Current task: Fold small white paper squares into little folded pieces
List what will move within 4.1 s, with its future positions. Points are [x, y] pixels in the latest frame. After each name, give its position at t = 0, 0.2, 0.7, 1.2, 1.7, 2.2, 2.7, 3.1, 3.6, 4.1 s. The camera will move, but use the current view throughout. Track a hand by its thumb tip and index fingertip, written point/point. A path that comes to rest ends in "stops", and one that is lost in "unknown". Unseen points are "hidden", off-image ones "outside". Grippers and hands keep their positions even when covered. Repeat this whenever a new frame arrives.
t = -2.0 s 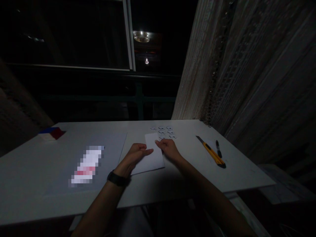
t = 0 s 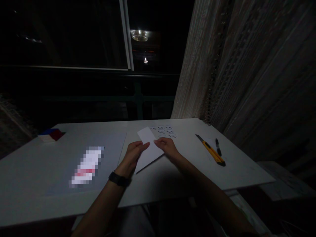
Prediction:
white folded paper sheet: [148, 151] [153, 158] [155, 169] [157, 168] [160, 167] [163, 167] [178, 161] [165, 167] [163, 169] [164, 166]
left hand: [151, 144]/[150, 145] [146, 141]/[148, 140] [155, 159]/[155, 160] [154, 158]/[154, 159] [157, 157]/[156, 158] [158, 159]/[156, 162] [154, 152]/[155, 155] [160, 158]/[159, 159] [159, 160]/[158, 161] [158, 157]/[156, 158]
right hand: [155, 141]/[158, 145] [155, 147]/[160, 149] [158, 161]/[158, 162] [169, 160]/[168, 161] [161, 153]/[166, 157] [163, 149]/[168, 153] [179, 144]/[183, 150] [166, 156]/[168, 159] [166, 161]/[168, 165] [183, 154]/[181, 158]

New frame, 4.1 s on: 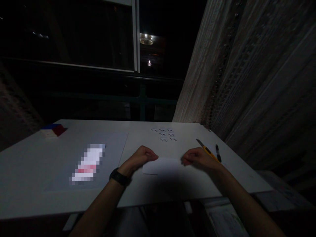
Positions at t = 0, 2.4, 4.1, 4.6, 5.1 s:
white folded paper sheet: [165, 168] [165, 169] [153, 161] [145, 166] [153, 170]
yellow utility knife: [208, 151] [208, 151] [207, 149] [203, 149] [170, 163]
left hand: [159, 159]/[157, 160] [162, 160]/[158, 163] [149, 160]/[147, 167] [145, 171]/[143, 157] [159, 188]/[151, 160]
right hand: [184, 157]/[182, 161] [185, 160]/[183, 162] [202, 146]/[204, 148] [206, 152]/[208, 149] [174, 168]/[172, 163]

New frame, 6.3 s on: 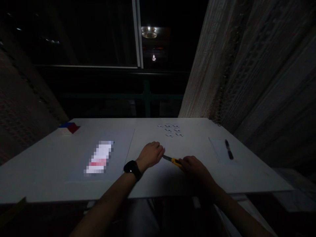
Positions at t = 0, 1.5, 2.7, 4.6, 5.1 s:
yellow utility knife: [176, 163] [181, 163] [186, 164] hidden hidden
left hand: [165, 151]/[161, 153] [157, 146]/[150, 152] [165, 166]/[171, 156] [158, 163]/[163, 153] unknown

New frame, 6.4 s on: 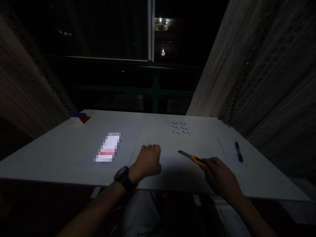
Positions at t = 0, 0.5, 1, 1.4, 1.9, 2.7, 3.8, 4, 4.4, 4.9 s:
white folded paper sheet: [169, 161] [170, 158] [171, 163] [172, 162] [168, 159] [161, 163] hidden hidden [160, 166] [166, 163]
yellow utility knife: [197, 160] [191, 161] [190, 161] [186, 167] [181, 167] [173, 169] [168, 171] [167, 172] [163, 178] [181, 158]
left hand: [156, 163]/[159, 155] [157, 156]/[160, 155] [156, 160]/[160, 158] [157, 159]/[160, 156] [164, 157]/[169, 149] [162, 158]/[168, 149] unknown
right hand: [203, 166]/[201, 161] [195, 166]/[191, 159] [198, 166]/[194, 159] [191, 168]/[185, 167] [189, 167]/[184, 166] [186, 172]/[175, 167] unknown

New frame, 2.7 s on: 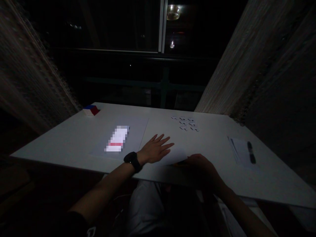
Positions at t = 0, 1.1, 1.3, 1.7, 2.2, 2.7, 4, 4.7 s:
white folded paper sheet: [169, 157] hidden hidden [167, 159] [174, 157] [174, 156] [176, 144] [176, 144]
yellow utility knife: [180, 163] [175, 165] [174, 166] [170, 171] [187, 153] [191, 141] [232, 140] [253, 150]
white paper strip: hidden hidden hidden hidden hidden hidden [203, 137] [239, 149]

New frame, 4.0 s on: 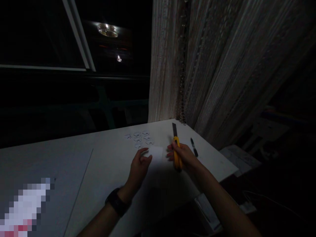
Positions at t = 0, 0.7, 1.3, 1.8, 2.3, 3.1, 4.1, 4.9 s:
white folded paper sheet: [116, 188] [116, 188] [116, 188] [115, 207] [109, 194] [116, 194] [118, 177] [106, 171]
yellow utility knife: [177, 150] [194, 149] [191, 158] stops
white paper strip: [155, 155] [187, 152] stops
left hand: [151, 156]/[149, 151] [190, 155]/[189, 150] [181, 143]/[185, 140] [118, 140]/[123, 138] [104, 159]/[107, 158] [108, 162]/[110, 166] [113, 165]/[121, 167] [102, 164]/[112, 158]
right hand: [172, 142]/[170, 148] [188, 140]/[190, 143] [187, 142]/[188, 141] [127, 210]/[135, 183] [136, 183]/[139, 177] [152, 171]/[156, 180] [128, 160]/[131, 157] [120, 181]/[125, 161]

